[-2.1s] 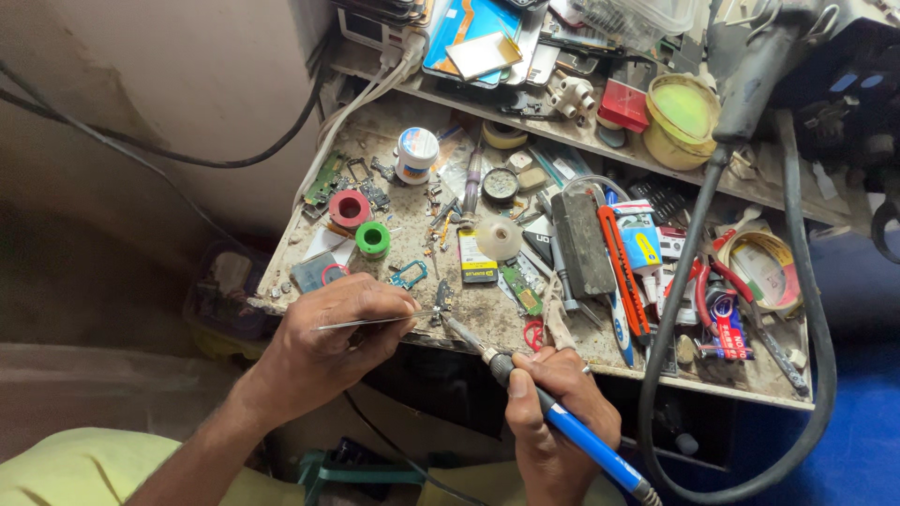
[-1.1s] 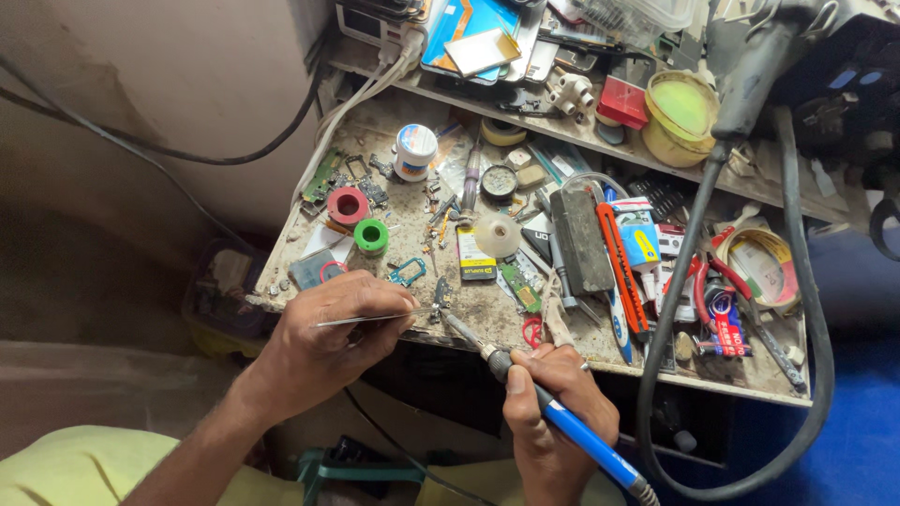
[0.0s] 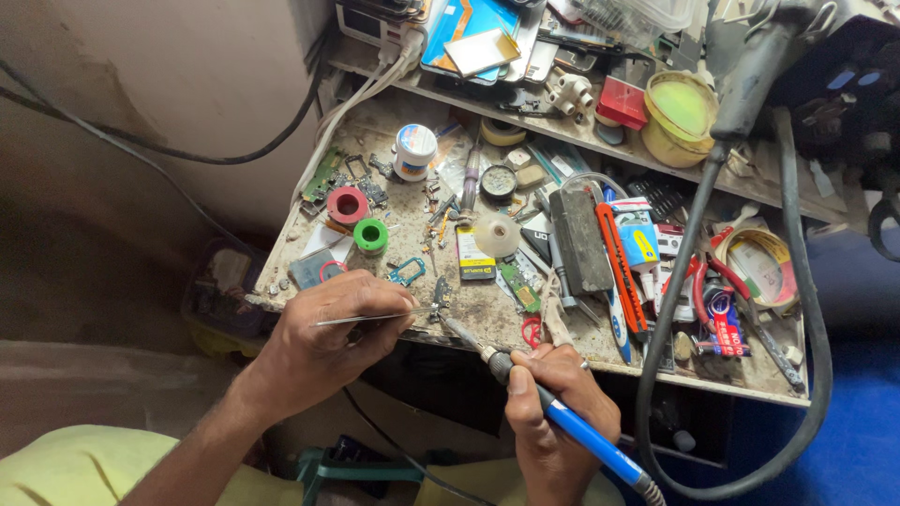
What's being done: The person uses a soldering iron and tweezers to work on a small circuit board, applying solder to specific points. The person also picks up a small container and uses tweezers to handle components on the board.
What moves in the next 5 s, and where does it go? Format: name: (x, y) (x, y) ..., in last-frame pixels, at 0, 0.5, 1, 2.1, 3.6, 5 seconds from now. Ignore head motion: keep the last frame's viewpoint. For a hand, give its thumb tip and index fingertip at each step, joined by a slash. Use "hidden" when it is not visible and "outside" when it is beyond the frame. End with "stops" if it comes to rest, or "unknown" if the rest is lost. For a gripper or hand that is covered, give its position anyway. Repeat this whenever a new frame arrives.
blue-handled soldering iron: (544, 402) (545, 402) (545, 400) (548, 401) (561, 405) (538, 436)
metal tweezers: (367, 318) (369, 319) (369, 319) (368, 317) (366, 316) (433, 427)
left hand: (406, 325)/(403, 308) (406, 326)/(404, 309) (406, 325)/(404, 309) (406, 321)/(402, 308) (403, 323)/(400, 307) (397, 439)/(392, 411)
right hand: (516, 371)/(520, 358) (518, 372)/(523, 358) (517, 370)/(521, 357) (519, 368)/(522, 356) (539, 374)/(541, 363) (479, 428)/(510, 414)

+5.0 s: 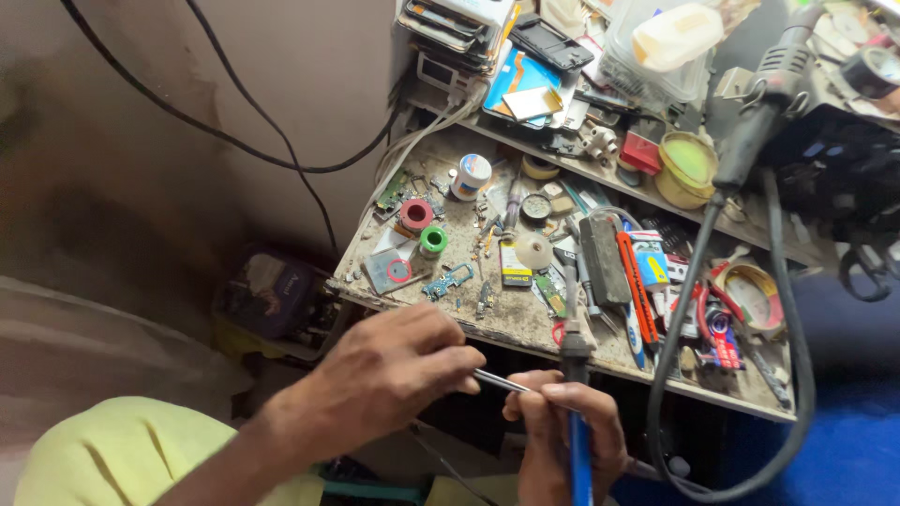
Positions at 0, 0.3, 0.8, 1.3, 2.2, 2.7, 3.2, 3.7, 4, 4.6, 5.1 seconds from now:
blue-handled soldering iron: (577, 405) (602, 431) (577, 439) (654, 454) (589, 334) (522, 414) (509, 437) (525, 438) (535, 459) (577, 440) (574, 429)
metal tweezers: (501, 382) (507, 402) (514, 403) (584, 391) (576, 292) (560, 300) stops
small white solder paste jar: (468, 181) (468, 181) (468, 181) (479, 172) (409, 303) (437, 375) (462, 407) (469, 431) (490, 406) (531, 400) (521, 382)
white jar lid with blue label: (475, 167) (475, 167) (475, 167) (454, 202) (399, 294) (423, 369) (450, 398) (475, 396) (490, 394) (525, 390) (510, 370)
left hand: (473, 389)/(471, 365) (461, 396)/(454, 377) (489, 394)/(494, 361) (481, 180)/(483, 161) (416, 331)/(437, 273) (430, 409)/(448, 345) (462, 434)/(476, 380) (493, 441)/(473, 414) (522, 412)/(490, 384) (528, 429)/(552, 368) (537, 401)/(521, 362)
right hand: (526, 399)/(553, 387) (537, 427)/(572, 415) (540, 436)/(552, 424) (602, 437)/(637, 435) (571, 312)/(581, 306) (456, 410)/(506, 391) (451, 430)/(491, 423) (472, 453)/(514, 434) (483, 449)/(521, 446) (509, 409)/(564, 424) (507, 399)/(562, 418)

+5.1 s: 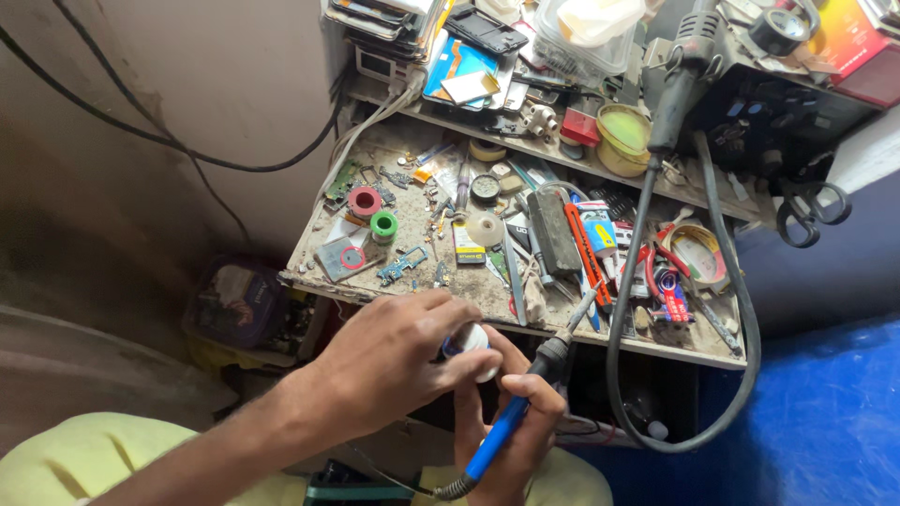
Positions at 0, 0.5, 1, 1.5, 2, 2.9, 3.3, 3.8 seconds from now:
blue-handled soldering iron: (526, 389) (540, 383) (564, 374) (520, 366) (543, 298) (542, 294) (567, 296) (582, 296)
metal tweezers: (513, 277) (513, 277) (513, 277) (513, 277) (513, 277) (511, 270) (518, 273) (532, 285)
small white solder paste jar: (474, 351) (485, 344) (512, 334) (455, 323) (428, 294) (425, 283) (427, 280) (420, 272)
white jar lid with blue label: (461, 340) (469, 328) (437, 253) (412, 197) stops
left hand: (487, 365)/(472, 332) (485, 365)/(485, 317) (422, 206)/(416, 174) (464, 356)/(472, 292) (440, 320)/(439, 267) (432, 305)/(436, 252) (430, 303)/(439, 247) (432, 296)/(431, 244)
right hand: (462, 370)/(514, 380) (470, 363)/(527, 369) (496, 352)/(553, 357) (455, 353)/(510, 351) (510, 300)/(534, 287) (518, 293)/(530, 273) (532, 293)/(549, 278) (525, 295)/(562, 273)

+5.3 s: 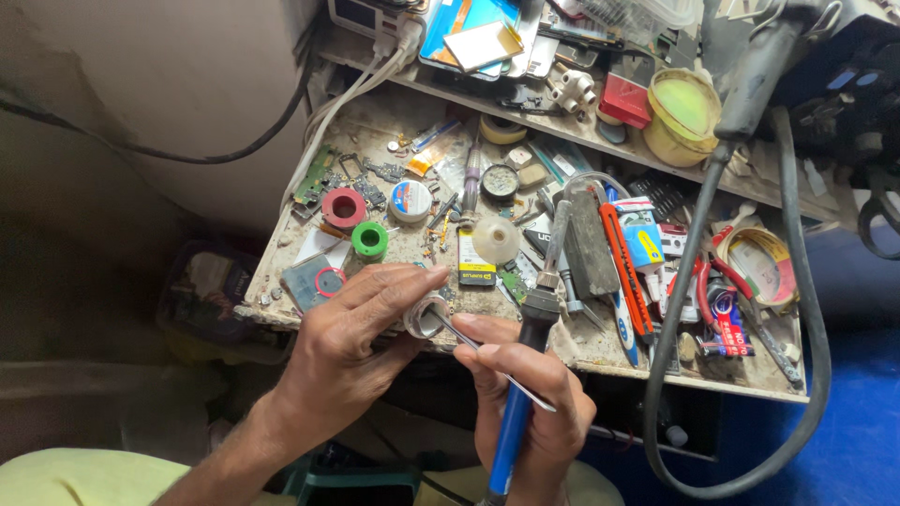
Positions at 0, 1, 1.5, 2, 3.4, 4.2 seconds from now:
blue-handled soldering iron: (527, 363) (587, 358) (669, 390) (566, 253) (662, 406) (621, 358)
metal tweezers: (492, 361) (538, 356) (635, 373) (545, 235) (534, 274) (534, 274)
small white solder paste jar: (426, 316) (425, 312) (430, 303) (438, 233) hidden (414, 158)
left hand: (427, 340)/(444, 268) (427, 337)/(441, 265) (443, 327)/(430, 266) (444, 264)/(435, 186) (452, 245)/(449, 230) (403, 189)/(420, 149)
right hand: (460, 348)/(495, 344) (518, 353)/(561, 349) (598, 357)/(652, 359) (554, 269)/(570, 214) (595, 369)/(640, 372) (575, 333)/(601, 331)

